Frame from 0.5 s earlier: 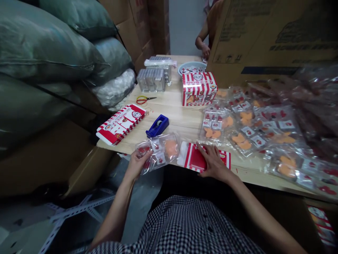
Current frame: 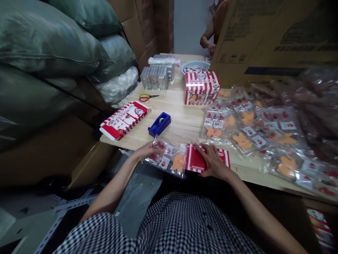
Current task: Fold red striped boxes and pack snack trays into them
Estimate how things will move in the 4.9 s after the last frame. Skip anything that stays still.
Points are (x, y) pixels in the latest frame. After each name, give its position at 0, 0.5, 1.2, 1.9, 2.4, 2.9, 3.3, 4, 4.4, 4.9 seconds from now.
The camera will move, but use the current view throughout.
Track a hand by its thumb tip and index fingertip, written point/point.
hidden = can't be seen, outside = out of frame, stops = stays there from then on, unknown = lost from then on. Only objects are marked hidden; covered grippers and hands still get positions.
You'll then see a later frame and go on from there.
clear wrapped snack tray: (167, 157) (171, 152) (177, 156) hidden hidden hidden hidden hidden hidden hidden
red striped box: (206, 159) (206, 160) (206, 162) (217, 163) (270, 156) (267, 154) (245, 151) (258, 148) (250, 178) (218, 205)
left hand: (164, 152)/(164, 148) (167, 146)/(165, 143) (180, 154)/(175, 148) (194, 149)/(198, 142) (204, 131)/(207, 118) (228, 166)/(221, 141) (228, 158)/(227, 145) (222, 145)/(222, 127) (215, 142)/(215, 139) (200, 171)/(203, 166)
right hand: (201, 173)/(197, 144) (202, 174)/(194, 147) (198, 176)/(193, 147) (191, 166)/(207, 140) (268, 156)/(247, 140) (235, 160)/(260, 139) (263, 154)/(255, 140) (254, 146)/(247, 144) (244, 146)/(244, 143) (225, 180)/(223, 172)

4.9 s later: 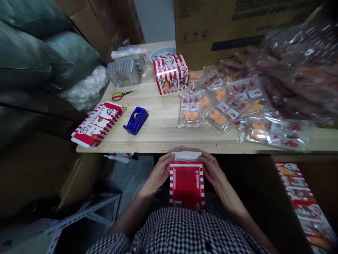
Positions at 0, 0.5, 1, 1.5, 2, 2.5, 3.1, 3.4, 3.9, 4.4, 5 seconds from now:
red striped box: (187, 183) (186, 190) (184, 190) (185, 188) (185, 187) (184, 188) (185, 191) (184, 192) (184, 191) (182, 193) (181, 194)
left hand: (176, 157)/(181, 151) (176, 170)/(181, 160) (172, 171)/(179, 166) (176, 168)/(182, 163) (178, 165)/(182, 163) (181, 164)/(180, 166) (176, 173)/(182, 165) (174, 174)/(181, 167) (174, 171)/(181, 168) (170, 174)/(178, 171) (168, 180)/(174, 170)
right hand: (201, 159)/(199, 152) (197, 168)/(192, 162) (195, 169)/(186, 166) (190, 168)/(186, 165) (188, 165)/(186, 165) (183, 165)/(187, 165) (195, 169)/(186, 165) (194, 177)/(186, 165) (193, 176)/(185, 167) (191, 178)/(182, 170) (189, 175)/(182, 171)

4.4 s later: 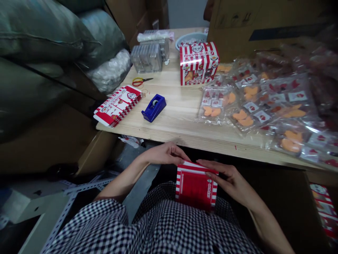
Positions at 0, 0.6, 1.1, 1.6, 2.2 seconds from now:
red striped box: (196, 186) (196, 186) (196, 181) (199, 182) (212, 146)
left hand: (186, 164)/(194, 164) (183, 170)/(191, 161) (147, 116)/(145, 111) (147, 108)/(145, 111) (144, 119)/(145, 121)
right hand: (208, 174)/(199, 163) (206, 170)/(198, 165) (202, 164)/(196, 159) (205, 166)/(198, 160) (232, 145)/(235, 134)

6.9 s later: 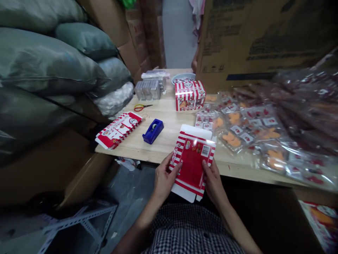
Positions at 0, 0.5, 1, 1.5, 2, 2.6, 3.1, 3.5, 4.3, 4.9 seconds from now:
red striped box: (192, 162) (199, 168) (194, 184) (195, 188) (195, 188) (189, 202) (189, 202) (191, 205) (191, 201) (193, 205)
left hand: (180, 165)/(175, 153) (193, 169)/(190, 163) (184, 163)/(185, 155) (184, 170)/(178, 156) (178, 161)/(181, 161) (178, 169)/(177, 164) (181, 169)/(187, 164) (185, 173)/(190, 170) (188, 168)/(190, 168) (180, 176)/(190, 170)
right hand: (203, 160)/(202, 151) (209, 165)/(208, 153) (202, 177)/(199, 168) (209, 176)/(211, 157) (202, 164)/(199, 158) (201, 173)/(204, 163) (200, 172)/(195, 166) (198, 173)/(194, 169) (199, 170)/(194, 164) (206, 175)/(197, 170)

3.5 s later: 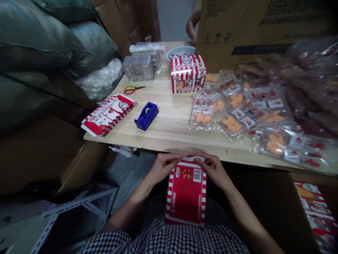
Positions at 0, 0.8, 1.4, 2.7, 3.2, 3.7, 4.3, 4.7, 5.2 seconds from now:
red striped box: (186, 192) (187, 189) (188, 193) (191, 192) (190, 194) (192, 189) (193, 186) (200, 185) (197, 179)
left hand: (181, 161)/(186, 157) (185, 155)/(186, 155) (176, 164)/(187, 158) (180, 159)/(187, 154) (182, 172)/(189, 158) (177, 173)/(185, 168) (179, 202)/(195, 200) (177, 194)/(191, 195) (172, 183)/(183, 183)
right hand: (196, 161)/(191, 156) (197, 158)/(191, 151) (204, 163)/(194, 157) (201, 166)/(195, 159) (206, 168)/(200, 159) (213, 163)/(206, 161) (204, 177)/(195, 169) (208, 180)/(197, 168) (207, 179)/(198, 163)

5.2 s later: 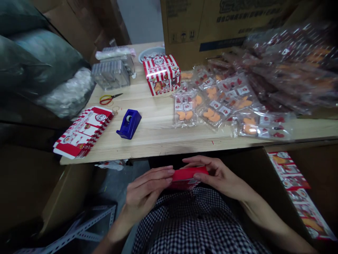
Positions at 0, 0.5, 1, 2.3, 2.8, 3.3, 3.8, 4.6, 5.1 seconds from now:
red striped box: (186, 177) (180, 193) (178, 183) (184, 163) (175, 151) (180, 151) (179, 151) (190, 141) (180, 140)
clear wrapped snack tray: (184, 109) (184, 109) (184, 109) (184, 109) (184, 109) (184, 109) (184, 109) (180, 102) (171, 117)
left hand: (163, 187)/(172, 185) (164, 157)/(166, 153) (164, 156)/(167, 155) (121, 138)/(120, 143) (169, 153)/(154, 128) (174, 145)/(153, 131) (175, 140)/(179, 135) (182, 104)/(173, 99) (170, 126)/(166, 119)
right hand: (195, 175)/(184, 161) (189, 158)/(180, 153) (179, 155)/(175, 153) (198, 140)/(196, 133) (187, 157)/(179, 152) (191, 155)/(184, 146) (202, 134)/(199, 125) (215, 135)/(216, 129) (198, 127)/(203, 113)

